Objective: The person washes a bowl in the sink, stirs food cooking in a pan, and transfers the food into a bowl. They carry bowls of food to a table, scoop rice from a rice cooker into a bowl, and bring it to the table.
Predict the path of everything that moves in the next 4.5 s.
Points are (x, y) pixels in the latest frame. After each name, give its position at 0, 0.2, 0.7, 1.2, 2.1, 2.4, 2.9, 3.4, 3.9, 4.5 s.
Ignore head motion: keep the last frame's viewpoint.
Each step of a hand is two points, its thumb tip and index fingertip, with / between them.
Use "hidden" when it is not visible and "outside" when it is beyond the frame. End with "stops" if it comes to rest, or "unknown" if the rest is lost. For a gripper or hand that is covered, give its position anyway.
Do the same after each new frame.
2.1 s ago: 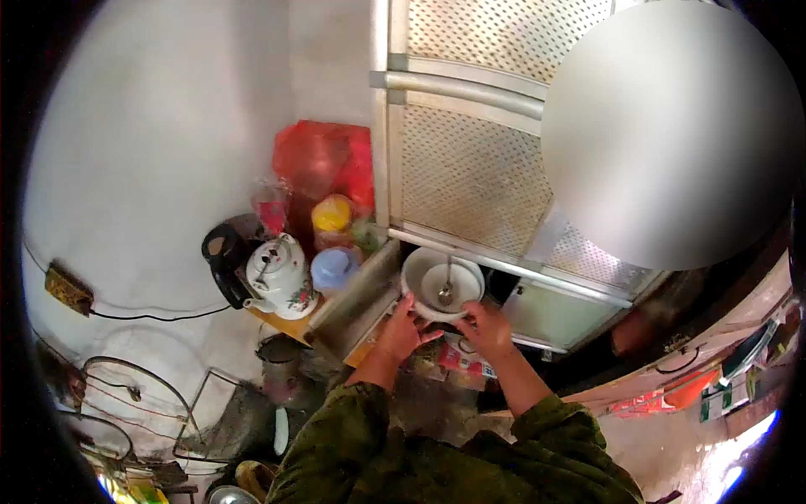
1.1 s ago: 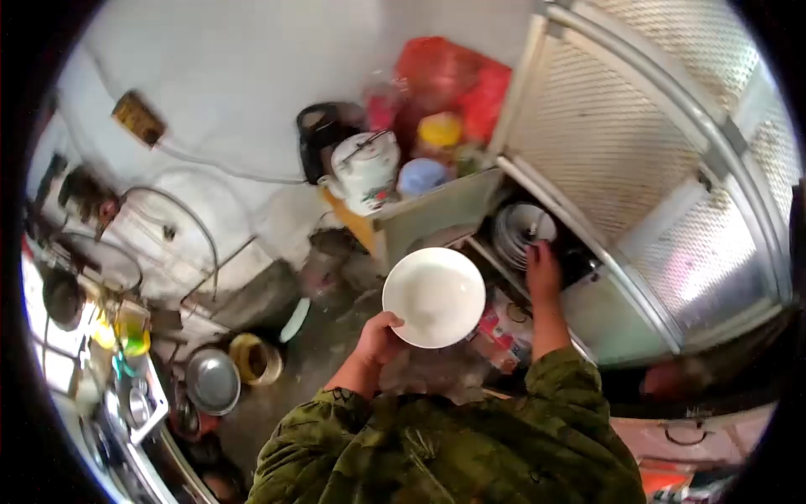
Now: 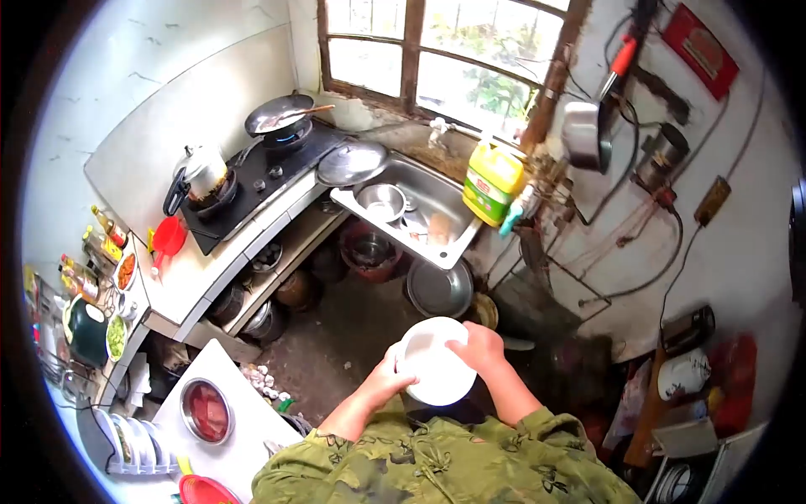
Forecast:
large white bowl: (436, 360) (412, 297) (403, 177) (425, 176) (414, 178) (412, 177) (412, 178) (409, 177) (417, 189) (421, 187)
left hand: (418, 377)/(413, 345) (385, 301)/(384, 286) (389, 180)/(383, 181) (411, 179)/(410, 175) (401, 172)/(398, 166) (401, 173)/(394, 166) (399, 180)/(395, 172) (394, 176)/(391, 169) (398, 180)/(401, 185) (410, 192)/(415, 196)
right hand: (452, 350)/(462, 331) (426, 229)/(433, 219) (435, 120)/(442, 117) (411, 168)/(409, 170) (423, 176)/(433, 176) (421, 175)/(431, 173) (421, 164)/(425, 167) (420, 177)/(418, 177) (408, 186)/(412, 188) (424, 191)/(434, 190)

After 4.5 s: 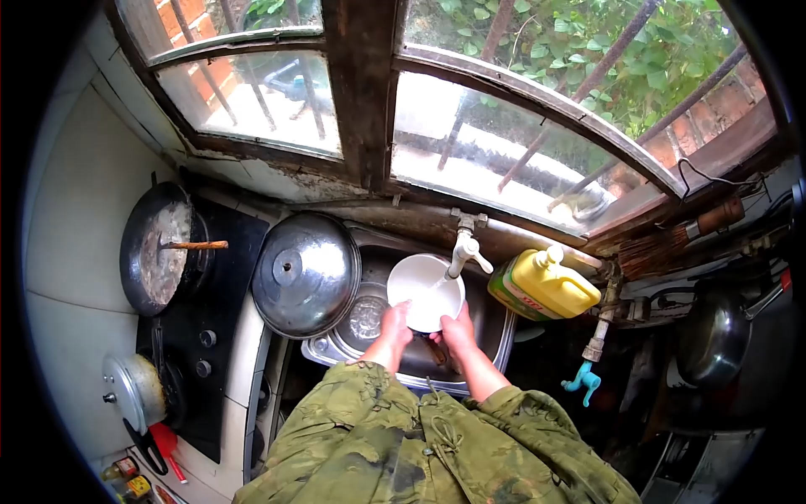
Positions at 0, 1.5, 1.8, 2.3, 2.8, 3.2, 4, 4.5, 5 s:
large white bowl: (426, 292) (427, 305) (436, 301) (435, 302) (425, 307) (391, 309) (269, 371) (213, 503) (211, 485)
left hand: (411, 302)/(417, 298) (386, 292)/(412, 289) (407, 286)/(415, 285) (423, 325)/(432, 326) (396, 325)/(408, 307) (393, 318)/(360, 281) (262, 367)/(261, 345) outside/(236, 499) (235, 488)/(235, 482)
right hand: (441, 319)/(449, 299) (443, 321)/(438, 314) (466, 311)/(473, 290) (442, 272)/(437, 265) (454, 278)/(443, 278) (496, 259)/(488, 265) (420, 353)/(416, 337) (258, 281)/(243, 269) (206, 248)/(181, 222)

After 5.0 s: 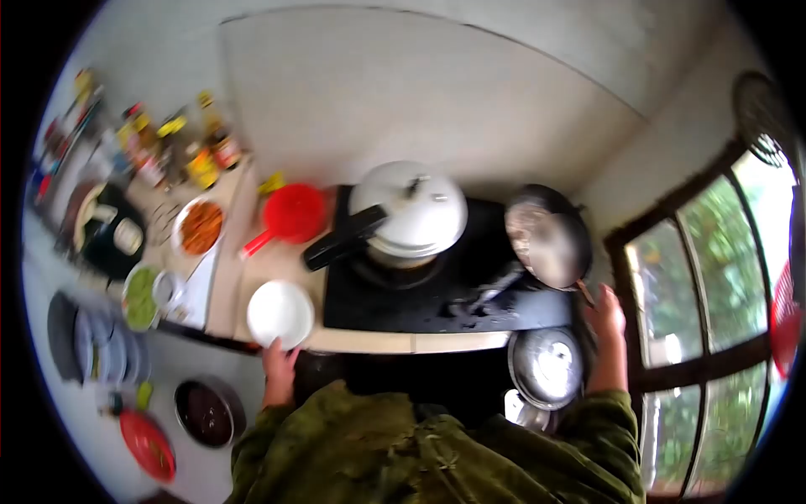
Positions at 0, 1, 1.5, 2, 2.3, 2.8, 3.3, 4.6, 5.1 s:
wooden-handled spatula: (582, 289) (601, 274) (579, 258) (592, 239) (576, 246) (632, 266) (602, 278) (489, 302) hidden
bowl of green vegetables: (141, 297) (141, 297) (141, 297) (141, 297) (141, 297) (141, 297) (141, 297) (140, 302) (203, 489)
bowl of orange-red food: (200, 227) (200, 227) (200, 227) (200, 227) (200, 227) (200, 227) (200, 227) (199, 227) (222, 228)
left hand: (277, 339)/(276, 331) (476, 290)/(473, 276) (504, 286)/(507, 292) (511, 282)/(514, 288) (510, 283)/(514, 287) (509, 280)/(512, 290) (443, 295)/(456, 310) (152, 330)/(153, 323) outside/(226, 499)
right hand: (590, 309)/(603, 285) (628, 294)/(620, 286) (600, 292)/(591, 280) (599, 275)/(596, 261) (590, 295)/(583, 280) (651, 319)/(644, 303) (616, 323)/(610, 308) (215, 240)/(217, 238) (237, 243)/(241, 237)

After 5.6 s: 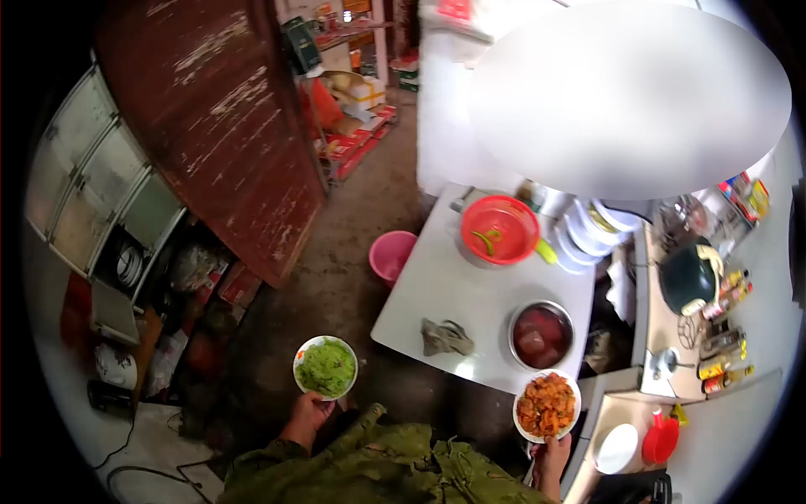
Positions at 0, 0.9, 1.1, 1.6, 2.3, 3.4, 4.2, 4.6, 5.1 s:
bowl of green vegetables: (325, 368) (246, 176) (258, 144) (331, 76) (435, 67) (504, 117) (479, 109) hidden hidden
bowl of orange-red food: (547, 406) (325, 172) (340, 140) (399, 110) (469, 133) (474, 133) (474, 133) hidden hidden
left hand: (317, 394)/(321, 387) (244, 226)/(250, 222) (254, 193)/(262, 193) (318, 111)/(324, 115) (415, 93)/(420, 96) (496, 128)/(497, 132) (416, 132)/(414, 135) (391, 185)/(393, 191) (391, 287)/(406, 302)
right hand: (551, 435)/(557, 427) (335, 182)/(337, 183) (347, 150)/(352, 150) (395, 118)/(400, 119) (458, 136)/(462, 139) (395, 125)/(394, 131) (317, 155)/(317, 160) (290, 181)/(287, 191) (251, 239)/(252, 247)

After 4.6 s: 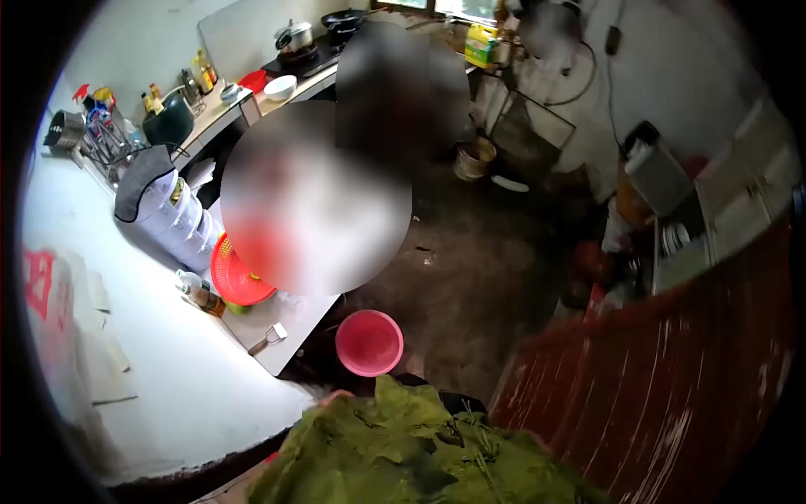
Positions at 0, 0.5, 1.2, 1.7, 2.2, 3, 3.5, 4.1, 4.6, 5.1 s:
wooden-handled spatula: hidden hidden hidden hidden hidden (379, 11) (379, 11) (367, 12) stops
grey cleaning rag: (340, 197) (340, 197) (335, 199) (325, 283) (377, 158) (362, 217) hidden hidden hidden hidden
left hand: (351, 396)/(350, 391) (375, 223)/(365, 212) (352, 192)/(345, 186) (331, 261)/(320, 270) (374, 156)/(367, 151) (353, 197)/(353, 202) (306, 85)/(307, 88) (324, 39)/(325, 41) (315, 44)/(318, 46) (321, 34)/(324, 36)
right hand: (512, 431)/(515, 421) (551, 324)/(549, 322) (532, 204)/(532, 207) (495, 159)/(494, 162) (484, 113)/(485, 117) (429, 99)/(435, 103) (384, 60)/(383, 63) (371, 8)/(366, 6) stops

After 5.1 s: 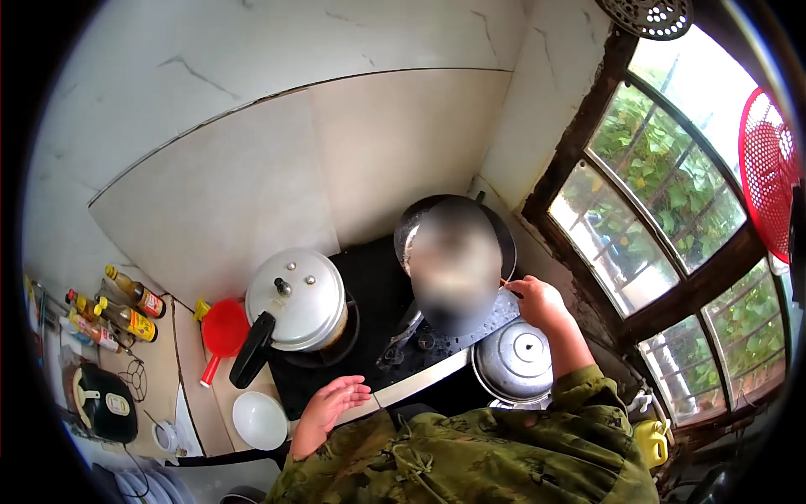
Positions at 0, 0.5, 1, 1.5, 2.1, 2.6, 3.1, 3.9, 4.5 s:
grey cleaning rag: hidden hidden hidden outside outside outside (407, 392) (351, 248) (386, 279)
round stove knob: (426, 341) (426, 339) (427, 337) hidden hidden (356, 403) hidden hidden hidden
left hand: (350, 387)/(361, 379) (405, 329)/(407, 338) (361, 357)/(372, 359) (302, 456)/(310, 452) outside outside (341, 462)/(335, 438) (357, 456)/(357, 446) (348, 457)/(351, 446)
right hand: (526, 297)/(509, 287) (535, 306)/(523, 294) (429, 347)/(418, 336) (413, 357)/(419, 348) (382, 463)/(373, 451) outside/(332, 503) (414, 389)/(409, 377) (339, 266)/(334, 257) (372, 294)/(383, 275)

